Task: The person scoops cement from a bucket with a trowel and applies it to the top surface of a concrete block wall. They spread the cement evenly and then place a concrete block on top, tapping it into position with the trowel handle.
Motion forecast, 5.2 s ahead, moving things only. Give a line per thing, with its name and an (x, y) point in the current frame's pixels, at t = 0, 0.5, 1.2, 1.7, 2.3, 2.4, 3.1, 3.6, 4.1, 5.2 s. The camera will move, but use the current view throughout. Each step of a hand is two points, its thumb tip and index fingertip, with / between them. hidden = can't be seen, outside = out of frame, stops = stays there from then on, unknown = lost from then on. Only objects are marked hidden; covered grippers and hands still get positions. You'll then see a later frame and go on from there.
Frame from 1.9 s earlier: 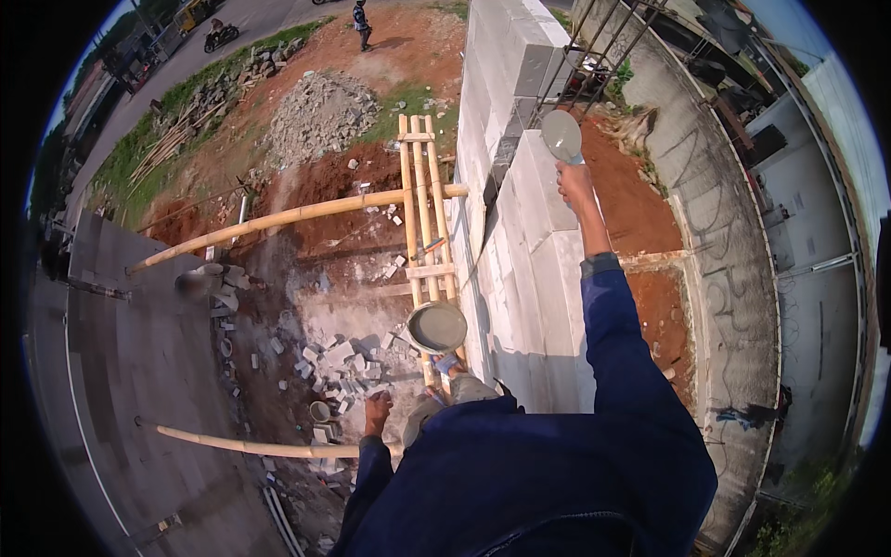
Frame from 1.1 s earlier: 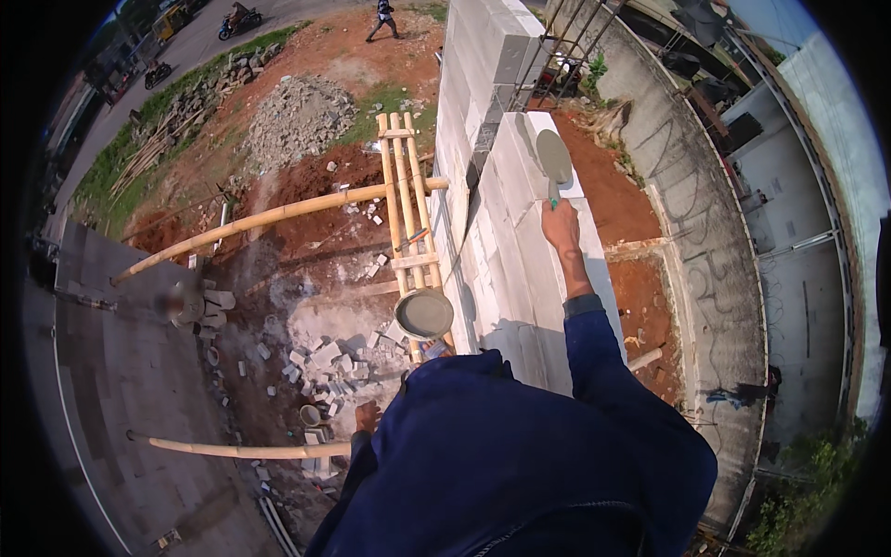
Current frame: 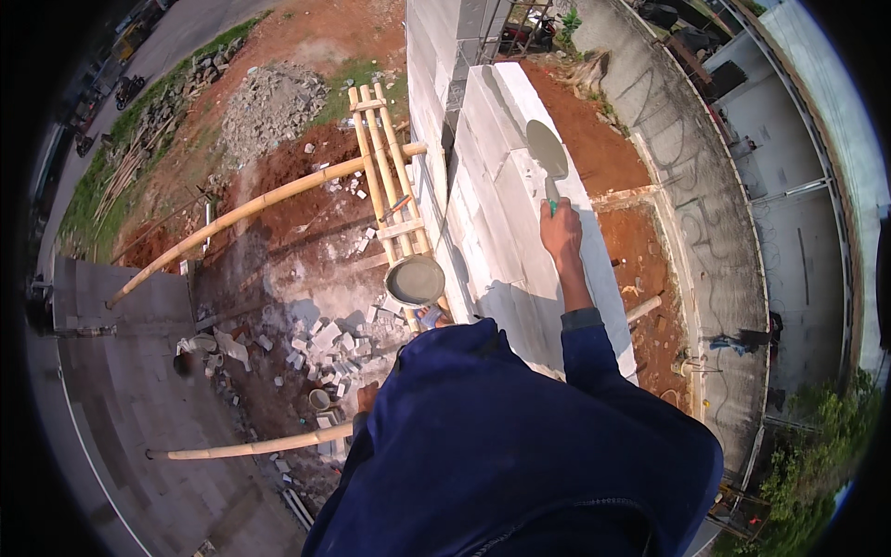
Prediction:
oval trowel with green handle: (548, 159) (556, 162) (434, 282) (423, 293) (416, 258) (423, 227) (524, 75) (548, 109) (558, 140) (588, 194)
left hand: (384, 387)/(378, 391) (387, 390)/(381, 391) (432, 399)/(415, 406) (438, 394)/(417, 402) (405, 385)/(407, 389) (398, 380)/(399, 385) (360, 356)/(362, 360) (383, 385)/(380, 378) (378, 366)/(377, 361) (389, 384)/(386, 376)
right hand: (544, 203)/(557, 209) (551, 204)/(563, 214) (442, 301)/(454, 304) (431, 311)/(440, 311) (436, 293)/(439, 295) (444, 269)/(456, 275) (521, 88)/(524, 105) (546, 132)/(554, 145) (552, 177)/(562, 185) (573, 240)/(584, 250)

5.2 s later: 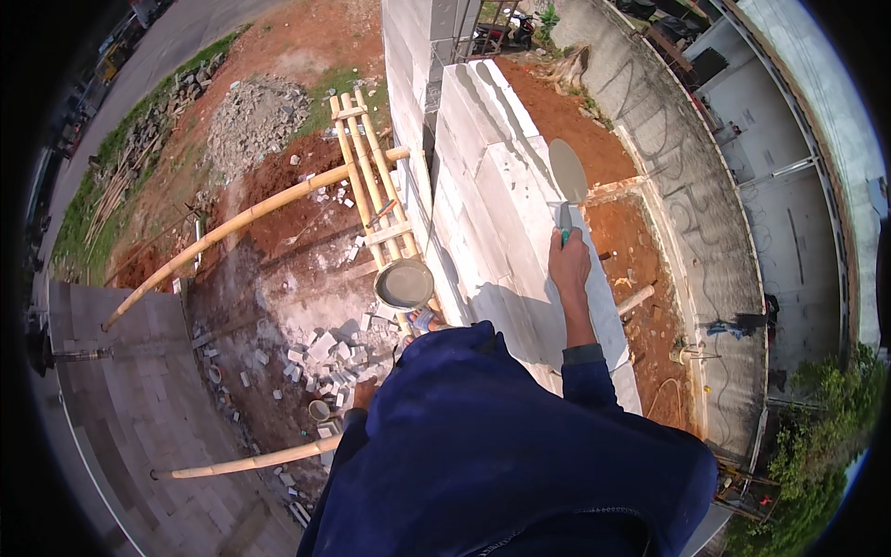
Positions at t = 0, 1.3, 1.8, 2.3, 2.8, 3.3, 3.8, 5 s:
oval trowel with green handle: (567, 182) (537, 169) (416, 285) (407, 300) (405, 286) (465, 200) (536, 175) (494, 81)
left hand: (383, 388)/(379, 381) (370, 384)/(372, 391) (436, 369)/(418, 374) (450, 355)/(429, 368) (419, 369)/(419, 375) (362, 408)/(365, 413) (358, 353)/(361, 353) (368, 384)/(368, 382)
right hand: (555, 229)/(567, 239) (523, 221)/(526, 237) (426, 309)/(435, 307) (418, 316)/(425, 317) (423, 310)/(425, 305) (480, 253)/(492, 265) (542, 215)/(548, 235) (505, 102)/(519, 108)

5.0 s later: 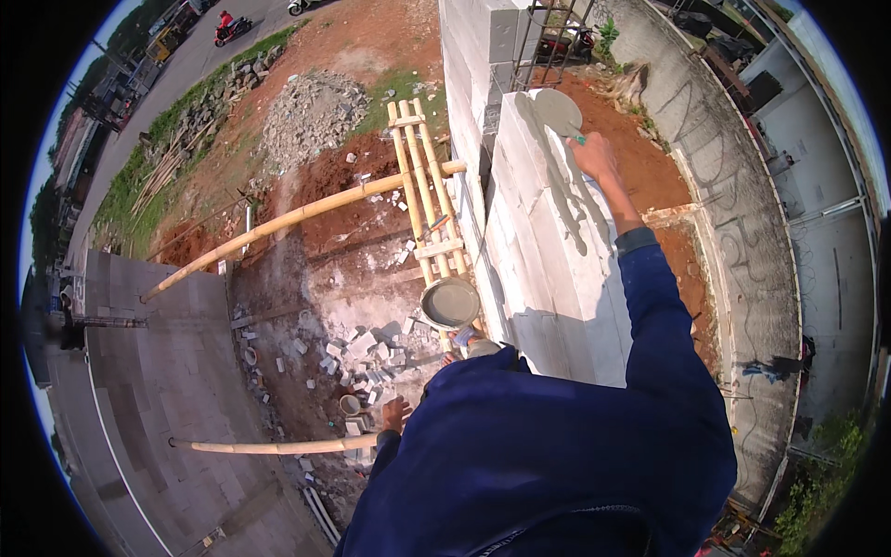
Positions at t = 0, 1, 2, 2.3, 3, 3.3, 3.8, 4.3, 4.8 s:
oval trowel with green handle: (561, 117) (595, 189) (614, 233) (610, 228) (618, 267) (615, 283) (622, 283) (617, 284) (538, 270)
left hand: (404, 397)/(404, 394) (411, 395)/(407, 390) (413, 398)/(409, 390) (408, 382)/(410, 378) (405, 396)/(405, 392) (399, 390)/(399, 388) (389, 378)/(393, 378) (402, 386)/(405, 387) (435, 407)/(433, 408)
right hand: (571, 141)/(585, 147) (597, 233)/(609, 237) (614, 283)/(625, 289) (611, 271)/(615, 284) (627, 293)/(622, 307) (625, 310)/(620, 324) (609, 329)/(621, 332) (603, 325)/(614, 329) (533, 327)/(542, 330)

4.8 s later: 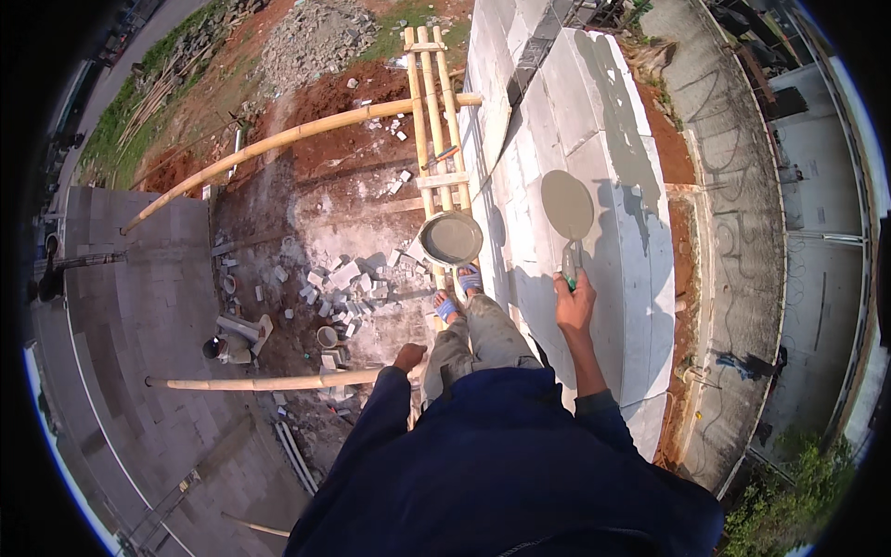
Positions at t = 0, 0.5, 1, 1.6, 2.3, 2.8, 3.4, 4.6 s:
oval trowel with green handle: (568, 217) (466, 243) (466, 249) (603, 228) (659, 215) (653, 207) (672, 253) (648, 258)
left hand: (427, 350)/(425, 351) (463, 371)/(436, 373) (457, 372)/(437, 372) (394, 340)/(395, 344) (407, 296)/(408, 297) (400, 343)/(393, 341) (391, 311)/(393, 311) (402, 290)/(404, 290)
right hand: (555, 278)/(563, 283) (469, 259)/(476, 257) (468, 275)/(468, 272) (605, 291)/(602, 306) (648, 261)/(652, 272) (651, 260)/(658, 269) (661, 302)/(666, 309) (632, 301)/(640, 306)

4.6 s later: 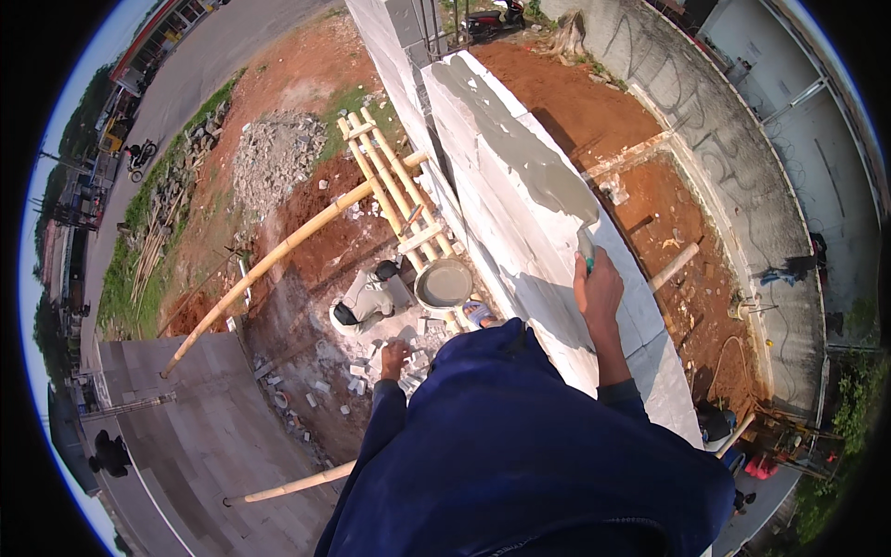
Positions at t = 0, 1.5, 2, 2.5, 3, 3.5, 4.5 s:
oval trowel with green handle: (581, 214) (450, 282) (455, 290) stops
large light gray concrete block: hidden (351, 255) (351, 255) (351, 255) (363, 281) (326, 278) (245, 349)
left hand: (402, 341)/(407, 342) (465, 381)/(461, 384) (447, 343)/(444, 347) (400, 297)/(382, 302) (374, 319)/(348, 324) (362, 362)/(338, 365) (270, 416)/(264, 368)
right hand: (580, 258)/(592, 259) (472, 304)/(469, 291) (481, 287)/(486, 279) (448, 332)/(445, 314) (441, 340)/(441, 324) (435, 350)/(426, 322) (320, 383)/(279, 287)

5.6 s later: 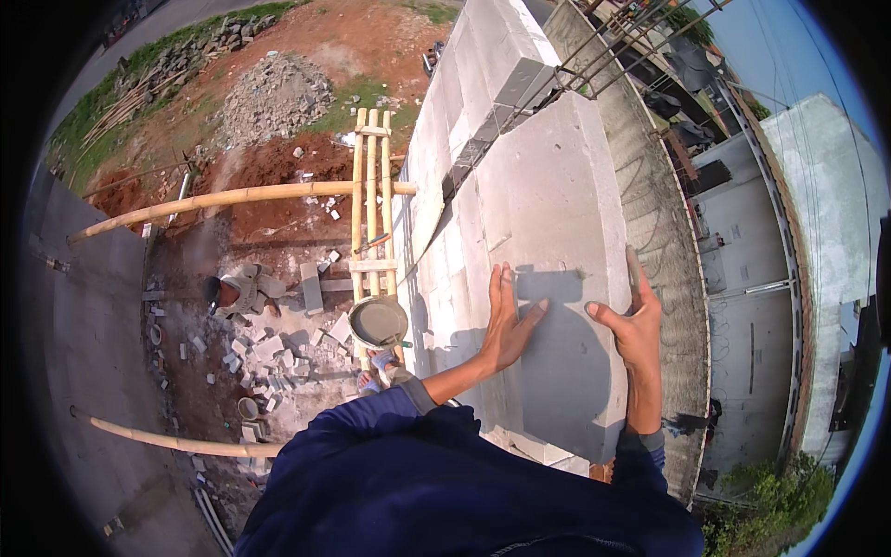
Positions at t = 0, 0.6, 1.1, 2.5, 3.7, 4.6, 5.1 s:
large light gray concrete block: (554, 258) (559, 250) (558, 226) (553, 255) (534, 248) (560, 230) (560, 230)
left hand: (545, 304)/(502, 267) (576, 335)/(547, 275) (574, 301)/(546, 243) (572, 273)/(568, 213) (577, 300)/(539, 267) (311, 399)/(308, 399) (352, 429)/(352, 430)
right hand: (593, 307)/(622, 252) (572, 270)/(595, 227) (570, 238)/(591, 201) (569, 347)/(609, 315) (536, 348)/(581, 338) (449, 382)/(450, 384) (447, 385)/(445, 389)

